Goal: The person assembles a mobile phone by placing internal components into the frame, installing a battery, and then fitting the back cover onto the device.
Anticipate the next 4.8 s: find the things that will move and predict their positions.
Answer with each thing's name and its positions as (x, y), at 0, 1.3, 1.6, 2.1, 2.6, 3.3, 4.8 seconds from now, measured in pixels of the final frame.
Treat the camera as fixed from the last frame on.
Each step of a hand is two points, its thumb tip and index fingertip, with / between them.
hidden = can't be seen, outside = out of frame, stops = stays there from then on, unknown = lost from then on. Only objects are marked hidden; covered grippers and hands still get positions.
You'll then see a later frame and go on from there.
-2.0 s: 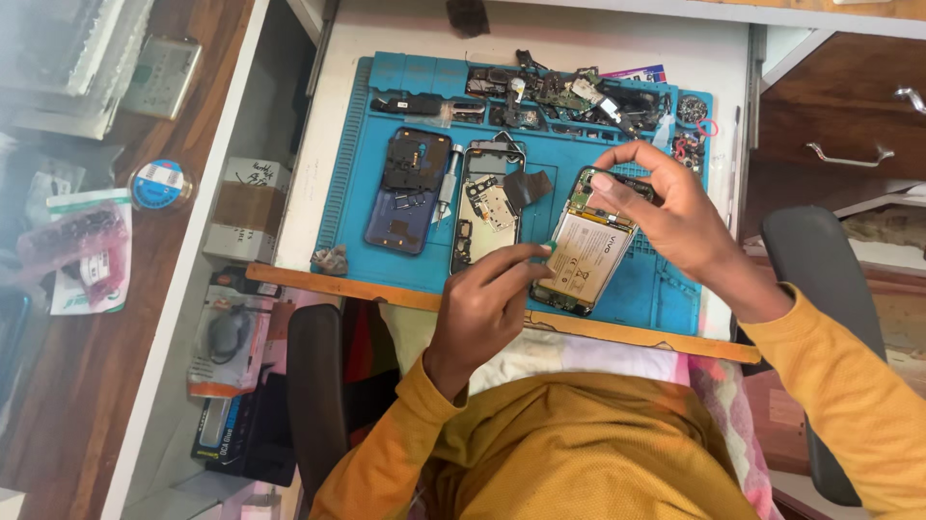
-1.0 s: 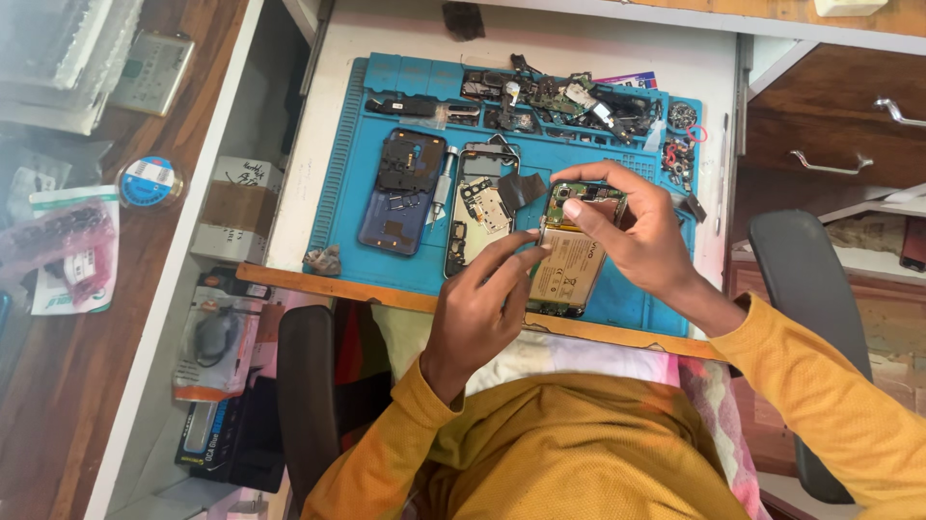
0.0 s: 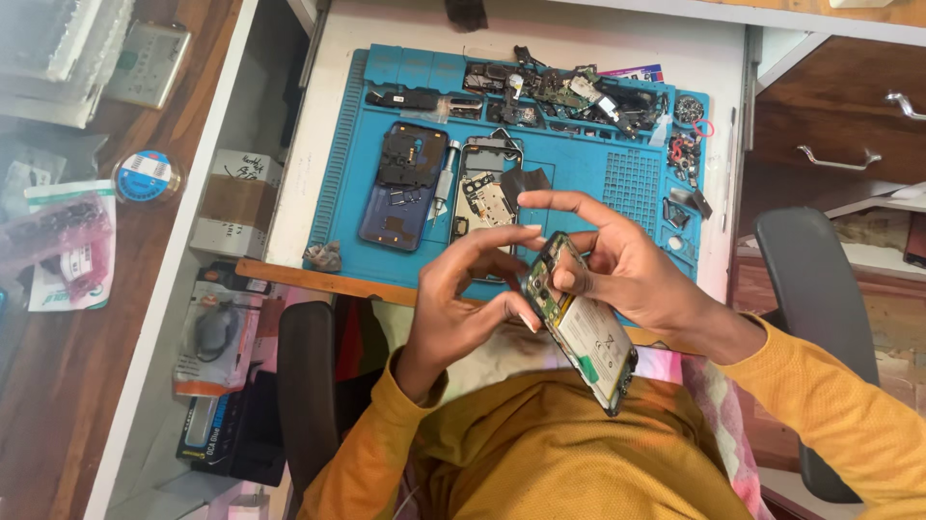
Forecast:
open phone body with battery: (582, 321) (589, 324) (645, 202) (586, 224) (584, 235) stops
motherboard cover plate with black flap: (501, 195) (501, 195) (501, 195) (501, 195) (499, 197) (574, 148) (589, 187)
left hand: (534, 295)/(529, 230) (563, 319)/(561, 264) (478, 229)/(452, 186) (515, 276)/(474, 219) (519, 283)/(476, 221) (511, 277)/(477, 232) (505, 268)/(474, 232)
right hand: (565, 281)/(531, 206) (575, 249)/(560, 213) (679, 138)/(685, 120) (587, 185)/(597, 154) (538, 180)/(558, 156) (614, 141)/(615, 128) (589, 199)/(585, 177)

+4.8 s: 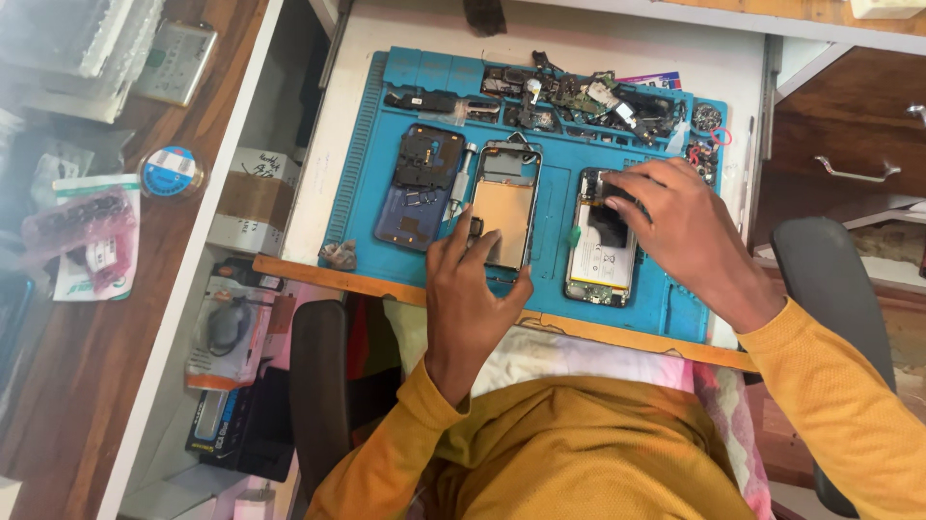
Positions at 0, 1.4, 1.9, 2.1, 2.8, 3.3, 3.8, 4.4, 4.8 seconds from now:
phone frame with shiny sheet: (502, 211) (411, 154) (506, 191) (536, 202) (500, 203) (512, 215) stops
small black speaker module: (475, 230) (376, 175) (470, 202) (508, 210) (656, 221) (601, 272) (593, 291) (596, 294) (604, 297)
left hand: (524, 272)/(493, 235) (434, 235)/(372, 178) (513, 261)/(450, 192) (532, 274)/(491, 211) (514, 265)/(509, 237) (535, 273)/(529, 246) (542, 277)/(534, 243) (555, 306)/(580, 298) (550, 296)/(584, 294)
right hand: (611, 204)/(606, 182) (530, 206)/(541, 159) (529, 202)/(544, 156) (497, 250)/(511, 193) (637, 197)/(618, 205) (629, 272)/(625, 256) (615, 295)/(620, 291) (606, 298)/(625, 291) (638, 290)/(652, 291)

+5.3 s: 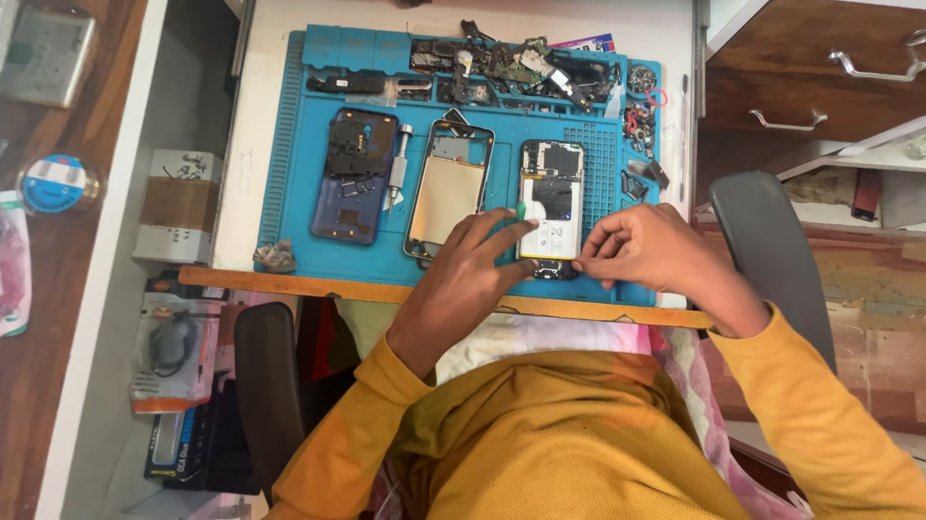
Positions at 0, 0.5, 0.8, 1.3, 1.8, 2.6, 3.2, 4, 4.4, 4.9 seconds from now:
phone frame with shiny sheet: (449, 192) (449, 192) (449, 192) (449, 192) (449, 192) (449, 192) (449, 192) (433, 189) (502, 205) (547, 214)
left hand: (516, 281)/(529, 269) (534, 270)/(524, 187) (534, 267)/(544, 185) (537, 275)/(532, 172) (538, 266)/(527, 174) (534, 272)/(499, 203) (500, 245)/(475, 206) (456, 222)/(453, 193) (490, 235)/(481, 180) (521, 242)/(519, 198)
right hand: (578, 270)/(588, 267) (577, 280)/(589, 271) (561, 283)/(566, 267) (569, 270)/(591, 257) (569, 271)/(583, 235) (574, 271)/(576, 239) (580, 270)/(576, 257) (571, 256)/(577, 249) (555, 258)/(554, 212) (581, 227)/(595, 155)

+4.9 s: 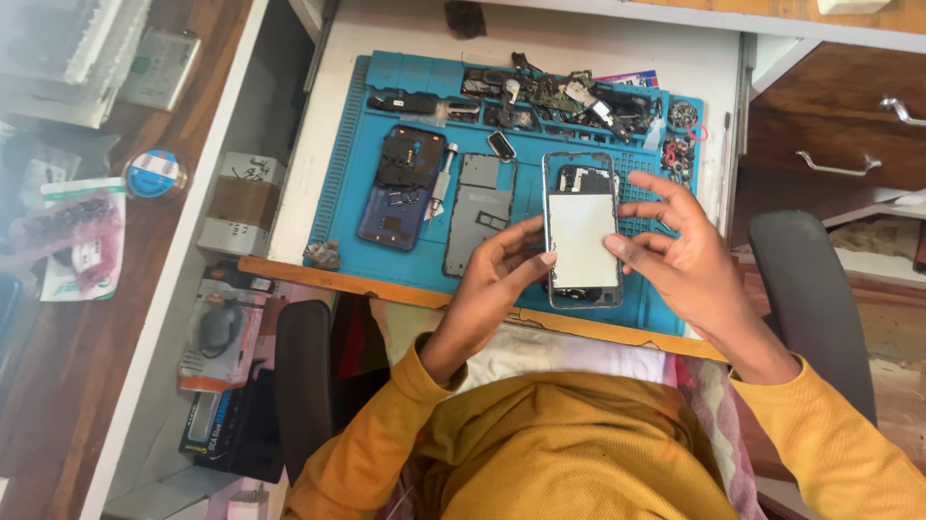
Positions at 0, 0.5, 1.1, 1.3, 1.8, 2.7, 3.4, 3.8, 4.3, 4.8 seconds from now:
open phone body with battery: (584, 235) (584, 235) (584, 235) (584, 235) (584, 235) (604, 229) (591, 242) (615, 231) (620, 222) (600, 226)
motherboard cover plate with black flap: (584, 182) (584, 182) (584, 182) (584, 182) (584, 182) (623, 174) (606, 186) (635, 181) (638, 194) (611, 196)
phone frame with shiny sheet: (582, 233) (590, 237) (588, 233) (587, 235) (587, 235) (602, 234) (589, 248) (613, 237) (619, 229) (599, 231)
left hand: (555, 255)/(556, 215) (561, 261)/(559, 222) (580, 288)/(584, 247) (578, 283)/(581, 247) (578, 310)/(576, 253) (583, 288)/(584, 254) (568, 166)/(581, 169) (602, 164)/(605, 162) (603, 196)/(575, 187) (564, 191)/(562, 229)
right hand: (613, 246)/(632, 181) (610, 257)/(630, 196) (609, 249)/(628, 198) (609, 251)/(623, 202) (626, 197)/(630, 149) (647, 165)/(614, 165) (632, 186)/(614, 188) (655, 174)/(636, 175) (654, 198)/(638, 183) (640, 212)/(625, 185)

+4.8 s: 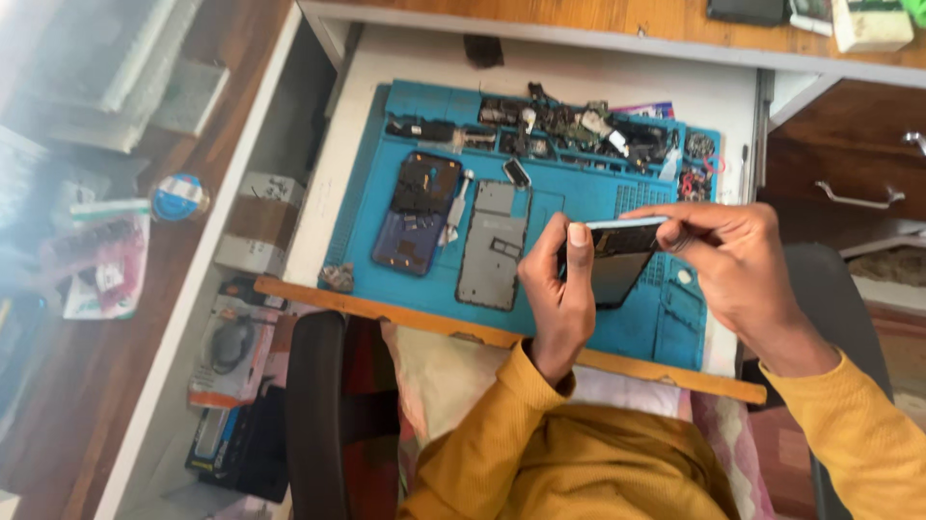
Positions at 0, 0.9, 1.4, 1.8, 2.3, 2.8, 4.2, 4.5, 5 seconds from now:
open phone body with battery: (615, 260) (598, 267) (577, 258) (557, 250) (519, 244) (524, 246) (547, 247) (538, 260) (541, 269)
motherboard cover plate with black flap: (625, 240) (604, 236) (579, 222) hidden hidden hidden hidden hidden hidden
phone frame with shiny sheet: (615, 263) (598, 269) (577, 261) (557, 250) (519, 246) (524, 249) (544, 247) (534, 266) (534, 279)
left hand: (579, 225)/(578, 261) (557, 210)/(570, 247) (527, 202)/(553, 234) (481, 204)/(525, 225) (452, 190)/(485, 205) (423, 211)/(479, 218) (466, 213)/(517, 238) (453, 204)/(504, 233) (455, 210)/(517, 245)
right hand: (656, 243)/(641, 216) (639, 244)/(621, 221) (611, 263)/(611, 262) (597, 271)/(585, 251) (601, 292)/(579, 253) (590, 290)/(581, 254) (584, 282)/(584, 252) (573, 302)/(576, 262) (581, 311)/(588, 273)

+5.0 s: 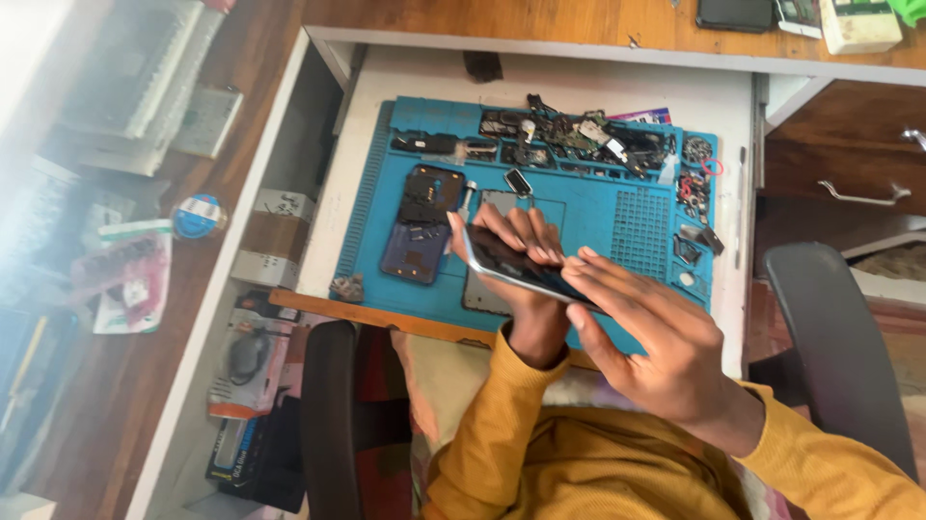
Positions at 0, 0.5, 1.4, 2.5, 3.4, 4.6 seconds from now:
open phone body with battery: (532, 270) (581, 278) (640, 263) (604, 257) (607, 270) (610, 302)
phone frame with shiny sheet: (527, 280) (581, 282) (640, 257) (604, 250) (608, 266) (610, 301)
left hand: (450, 217)/(511, 248) (504, 244)/(549, 272) (593, 238)/(563, 218) (600, 254)/(567, 192) (609, 265)/(563, 223) (633, 338)/(626, 296)
right hand: (572, 309)/(577, 272) (623, 292)/(613, 263) (693, 220)/(621, 244) (632, 283)/(627, 248) (731, 222)/(726, 210) (529, 228)/(505, 213)

